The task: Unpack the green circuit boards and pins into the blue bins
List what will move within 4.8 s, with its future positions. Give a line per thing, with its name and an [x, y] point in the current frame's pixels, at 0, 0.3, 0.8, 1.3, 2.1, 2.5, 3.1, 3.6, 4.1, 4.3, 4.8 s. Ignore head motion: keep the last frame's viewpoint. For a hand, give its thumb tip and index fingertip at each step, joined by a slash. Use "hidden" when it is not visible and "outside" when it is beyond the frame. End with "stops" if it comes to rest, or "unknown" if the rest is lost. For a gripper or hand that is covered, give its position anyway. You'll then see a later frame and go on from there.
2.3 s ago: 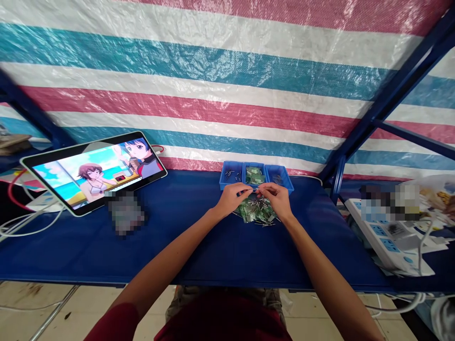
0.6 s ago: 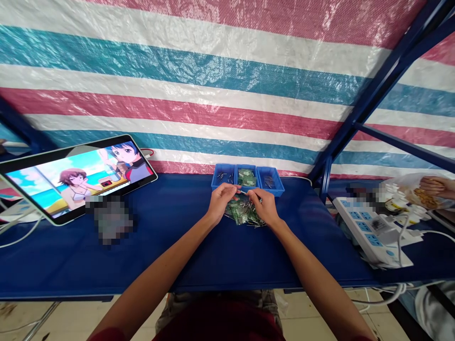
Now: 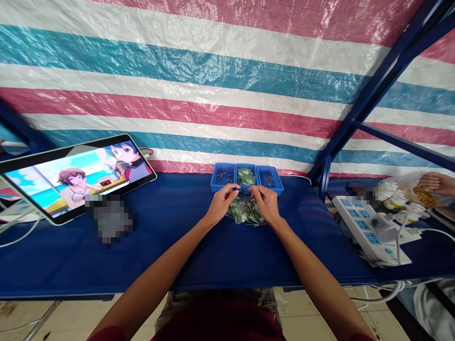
thin metal pin: [242, 190] [242, 191] [241, 192] [242, 192] [242, 193] [240, 191] [238, 190] [239, 194] [239, 191] [228, 173] hidden
left hand: [238, 192]/[240, 191] [238, 193]/[235, 189] [239, 192]/[234, 187] [238, 192]/[237, 189] [239, 193]/[239, 193] [238, 192]/[237, 192] [238, 193]/[240, 190] [235, 191]/[236, 190] [235, 189]/[229, 199] [226, 175]/[223, 177] [233, 198]/[233, 201]
right hand: [254, 188]/[248, 194] [250, 191]/[246, 193] [245, 195]/[241, 193] [247, 192]/[245, 195] [247, 192]/[245, 196] [248, 191]/[244, 190] [253, 187]/[248, 188] [244, 195]/[242, 195] [246, 192]/[244, 195] stops

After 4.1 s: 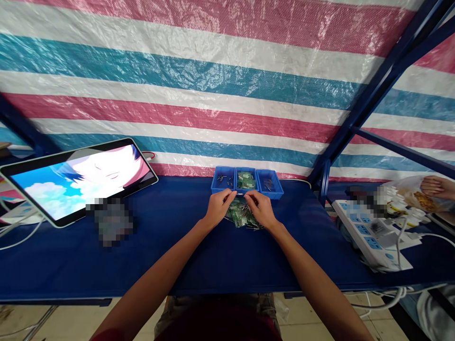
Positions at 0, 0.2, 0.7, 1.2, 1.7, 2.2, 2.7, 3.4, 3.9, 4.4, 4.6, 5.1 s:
thin metal pin: [240, 194] [229, 177] hidden hidden hidden hidden hidden hidden hidden hidden hidden hidden
left hand: [236, 192]/[230, 203] [226, 179]/[224, 181] [234, 201]/[234, 204] [235, 196]/[237, 196] [241, 197]/[240, 197] [240, 193]/[233, 185] [243, 197]/[240, 195] [240, 196]/[239, 189] [238, 194]/[238, 193] [241, 195]/[240, 194] [238, 192]/[236, 184] [239, 194]/[237, 197]
right hand: [247, 196]/[244, 199] [248, 195]/[245, 194] [249, 195]/[245, 197] [245, 199]/[244, 200] [249, 196]/[247, 198] [250, 200]/[240, 192] [251, 196]/[248, 190] [248, 196]/[247, 198] [251, 195]/[245, 189] [250, 195]/[247, 191] [252, 195]/[247, 185] [249, 194]/[247, 196]

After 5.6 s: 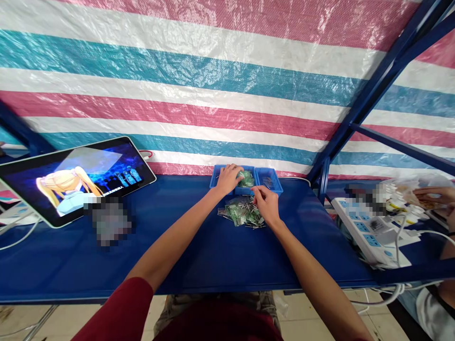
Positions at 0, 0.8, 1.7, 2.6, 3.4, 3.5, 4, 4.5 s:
left hand: [241, 177]/[243, 173] [233, 197]/[234, 199] [231, 200]/[233, 202] [231, 196]/[232, 196] [236, 201]/[237, 200] [236, 201]/[236, 201] [233, 197]/[233, 202] [232, 196]/[232, 204]
right hand: [254, 188]/[250, 192] [243, 203]/[243, 203] [239, 209]/[243, 198] [246, 196]/[247, 192] [241, 198]/[245, 202] [241, 198]/[245, 203] [243, 196]/[244, 198] [241, 197]/[240, 198]

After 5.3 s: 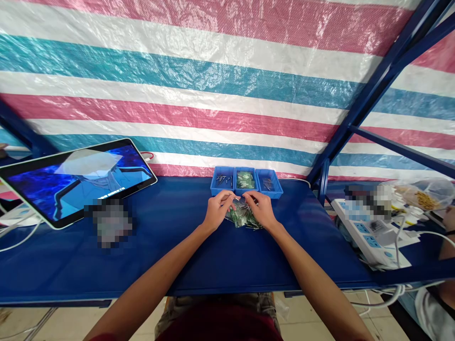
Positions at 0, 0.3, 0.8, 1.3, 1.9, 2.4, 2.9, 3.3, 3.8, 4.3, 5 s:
left hand: [234, 196]/[237, 198] [234, 196]/[235, 199] [235, 199]/[239, 196] [235, 198]/[238, 195] [238, 199]/[236, 200] [238, 200]/[239, 200] [237, 198]/[235, 188] [237, 199]/[236, 196] [234, 197]/[234, 199] [234, 197]/[233, 197] [233, 196]/[233, 203]

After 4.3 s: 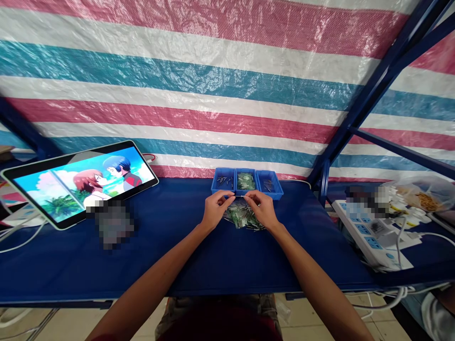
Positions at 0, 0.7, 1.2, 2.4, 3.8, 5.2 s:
green circuit board in clear bag: hidden hidden hidden hidden [240, 211] [241, 199]
left hand: [234, 198]/[234, 198] [234, 197]/[233, 204] [236, 199]/[235, 200] [237, 201]/[236, 198] [235, 208]/[231, 212] [236, 195]/[235, 200]

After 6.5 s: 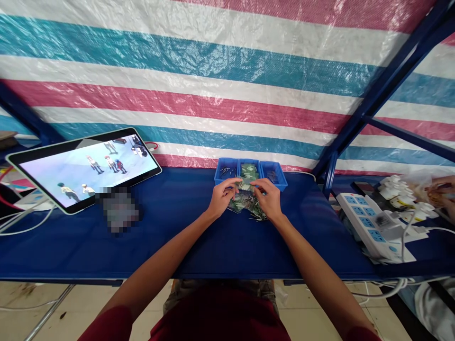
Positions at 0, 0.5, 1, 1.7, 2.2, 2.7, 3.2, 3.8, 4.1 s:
left hand: [238, 188]/[242, 182] [237, 185]/[239, 185] [236, 185]/[236, 176] [239, 187]/[242, 185] [237, 187]/[239, 185] [238, 187]/[235, 177] [238, 186]/[239, 188] [240, 189]/[240, 191] [241, 190]/[239, 196]

